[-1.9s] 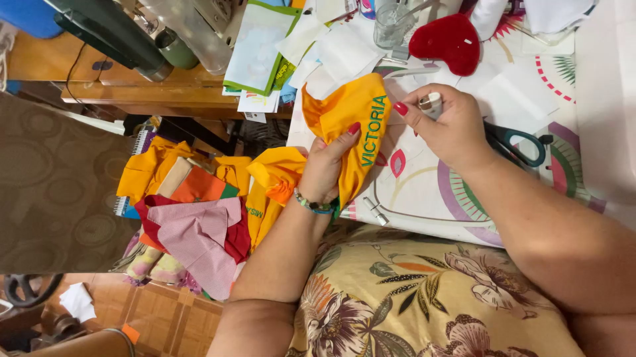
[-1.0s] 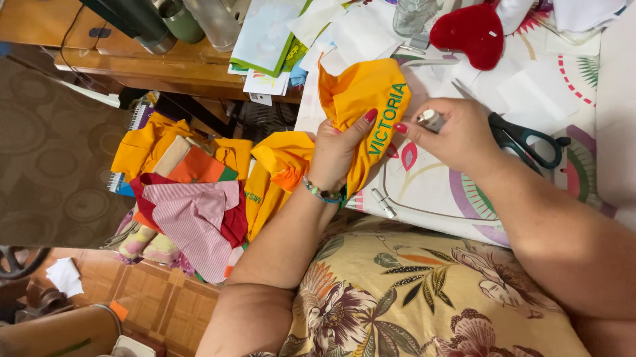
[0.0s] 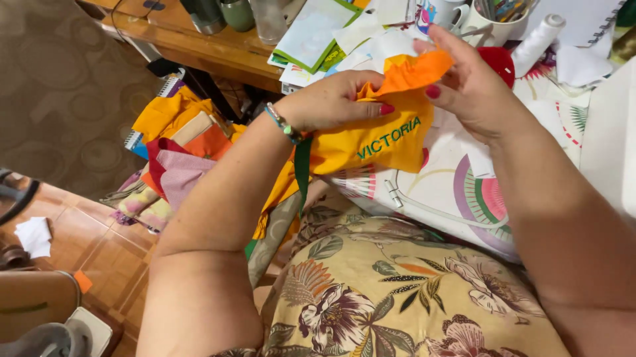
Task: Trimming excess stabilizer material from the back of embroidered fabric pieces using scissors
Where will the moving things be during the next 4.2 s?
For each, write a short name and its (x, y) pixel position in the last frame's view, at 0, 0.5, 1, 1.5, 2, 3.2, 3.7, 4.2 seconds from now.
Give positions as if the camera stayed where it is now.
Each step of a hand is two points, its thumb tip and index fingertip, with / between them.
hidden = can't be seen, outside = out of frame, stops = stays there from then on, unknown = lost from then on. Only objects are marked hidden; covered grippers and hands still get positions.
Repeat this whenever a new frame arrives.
yellow bag embroidered VICTORIA: (376, 127) (345, 131) (348, 121) (328, 136) (273, 160) (297, 170) (291, 157) (297, 145)
left hand: (390, 112)/(394, 107) (280, 97)/(296, 94) (250, 91)/(257, 85) (231, 105)/(258, 103) (237, 143)/(247, 153) (257, 107)/(288, 100) (251, 135)/(271, 99) (251, 125)/(264, 112)
right hand: (431, 89)/(433, 29) (400, 39)/(418, 47) (404, 35)/(414, 38) (360, 69)/(348, 57) (312, 116)/(314, 100) (296, 119)/(296, 104) (301, 99)/(306, 85) (310, 91)/(313, 81)

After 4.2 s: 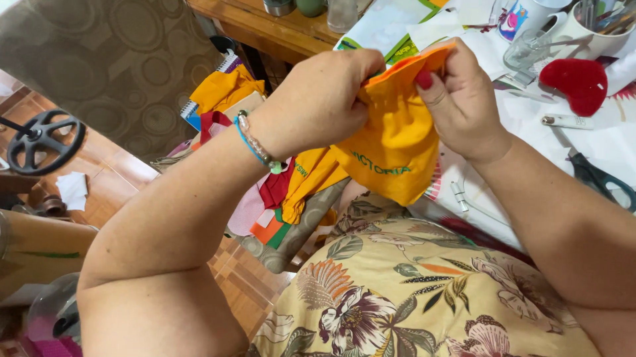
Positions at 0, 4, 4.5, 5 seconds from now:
yellow bag embroidered MISAEL: (310, 177) (310, 177) (310, 177) (300, 169)
left hand: (350, 103)/(366, 91) (306, 226)/(303, 226) (298, 200)/(285, 185) (267, 186)/(264, 186)

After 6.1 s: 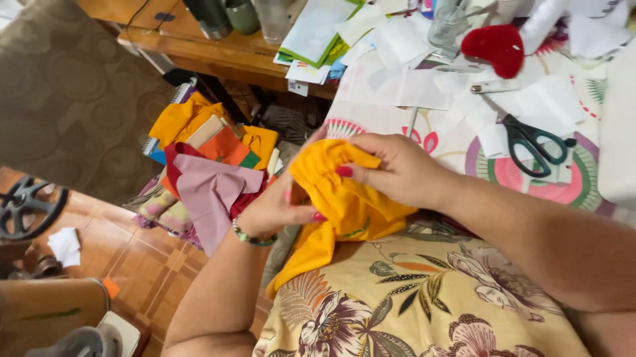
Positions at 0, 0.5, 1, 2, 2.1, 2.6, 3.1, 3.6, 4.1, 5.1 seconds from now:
yellow bag embroidered MISAEL: (340, 198) (337, 100) (389, 90) (390, 134) (402, 134) (397, 153) (394, 160) (389, 152) (389, 160) (391, 154)
black-handled scissors: (519, 134) (519, 134) (519, 134) (519, 134) (519, 134) (519, 134) (519, 134) (515, 133) (537, 130) (494, 178)
left hand: (326, 214)/(322, 142) (285, 69)/(304, 63) (357, 109)/(364, 104) (397, 167)/(440, 149) (359, 144)/(408, 127) (388, 171)/(390, 159) (382, 178)/(378, 179) (374, 168)/(362, 166) (417, 167)/(424, 155) (414, 156)/(419, 145)
right hand: (345, 174)/(335, 159) (385, 50)/(360, 39) (440, 54)/(419, 54) (477, 121)/(462, 107) (482, 154)/(469, 137) (495, 217)/(477, 203) (536, 171)/(542, 143) (531, 159)/(535, 136) (574, 155)/(569, 129) (514, 219)/(500, 178)

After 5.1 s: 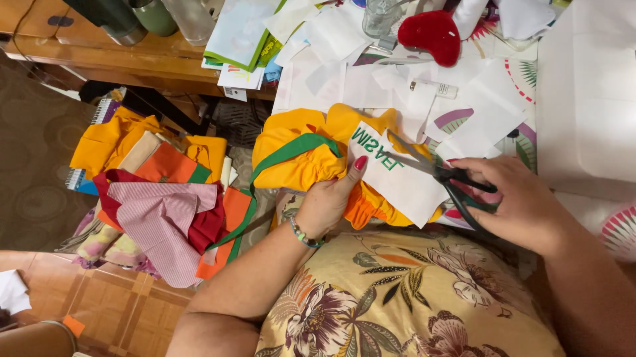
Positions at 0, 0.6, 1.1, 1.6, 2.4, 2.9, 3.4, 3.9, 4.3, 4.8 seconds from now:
yellow bag embroidered MISAEL: (338, 161) (339, 161) (339, 163) (341, 163) (341, 166) (343, 168) (339, 173) (340, 173) (338, 161) (338, 158)
black-handled scissors: (444, 176) (455, 187) (454, 186) (452, 188) (441, 183) (433, 183) (433, 177) (428, 163) (467, 127) (440, 142)
left hand: (362, 161)/(367, 144) (363, 165)/(368, 146) (362, 163)/(367, 145) (363, 163)/(369, 143) (372, 169)/(381, 152) (379, 175)/(392, 167) (386, 182)/(400, 175) (386, 175)/(378, 184) (362, 152)/(371, 151) (362, 155)/(363, 170)
right hand: (468, 208)/(451, 168) (482, 217)/(468, 172) (474, 210)/(469, 171) (470, 211)/(467, 174) (456, 211)/(454, 175) (448, 209)/(445, 170) (453, 197)/(446, 166) (456, 183)/(450, 154) (486, 158)/(478, 128) (436, 170)/(437, 144)

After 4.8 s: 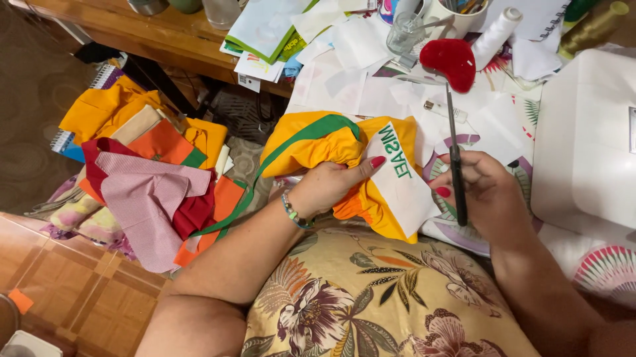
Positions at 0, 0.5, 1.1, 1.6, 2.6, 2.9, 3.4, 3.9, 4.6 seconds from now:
yellow bag embroidered MISAEL: (353, 161) (351, 163) (371, 231) (365, 253) (357, 194) (371, 139) (418, 166) (412, 177) (380, 187)
black-handled scissors: (455, 159) (459, 170) (546, 143) (592, 203) (425, 55) (482, 115) (484, 218) (462, 201) (434, 198)
left hand: (378, 161)/(374, 176) (378, 171)/(381, 175) (327, 222)/(344, 205) (380, 210)/(389, 220) (383, 165)/(398, 154) (378, 122)/(385, 96) (421, 139)/(422, 112) (415, 148)/(418, 123) (372, 166)/(381, 152)
right hand: (444, 186)/(447, 162) (453, 198)/(456, 175) (485, 202)/(478, 152) (514, 264)/(496, 212) (408, 111)/(407, 62) (477, 149)/(489, 110) (478, 257)/(490, 215) (468, 248)/(477, 200) (448, 235)/(447, 193)

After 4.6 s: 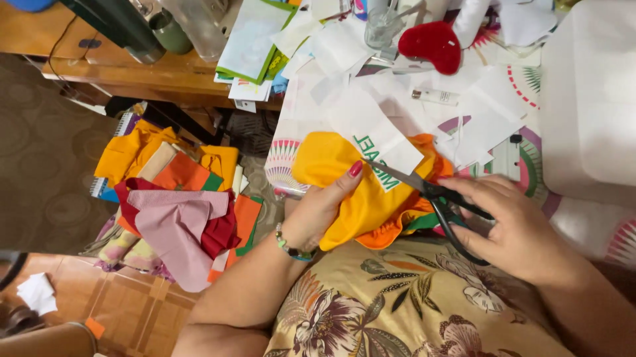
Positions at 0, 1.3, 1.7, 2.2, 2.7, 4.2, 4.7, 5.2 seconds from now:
yellow bag embroidered MISAEL: (370, 188) (384, 198) (388, 202) (388, 198) (390, 202) (369, 193) (377, 190) (380, 178)
black-handled scissors: (429, 190) (453, 218) (449, 210) (447, 202) (444, 199) (467, 183) stops
left hand: (356, 169)/(367, 153) (379, 217)/(386, 188) (385, 219)/(394, 195) (392, 180)/(397, 153) (398, 184)/(408, 162) (383, 184)/(393, 165) (397, 179)/(405, 168) (403, 159)/(407, 149)
right hand: (451, 226)/(442, 183) (470, 246)/(468, 211) (464, 240)/(465, 205) (456, 228)/(458, 193) (457, 226)/(461, 192) (481, 204)/(471, 172) (461, 198)/(459, 168) (462, 202)/(459, 166)

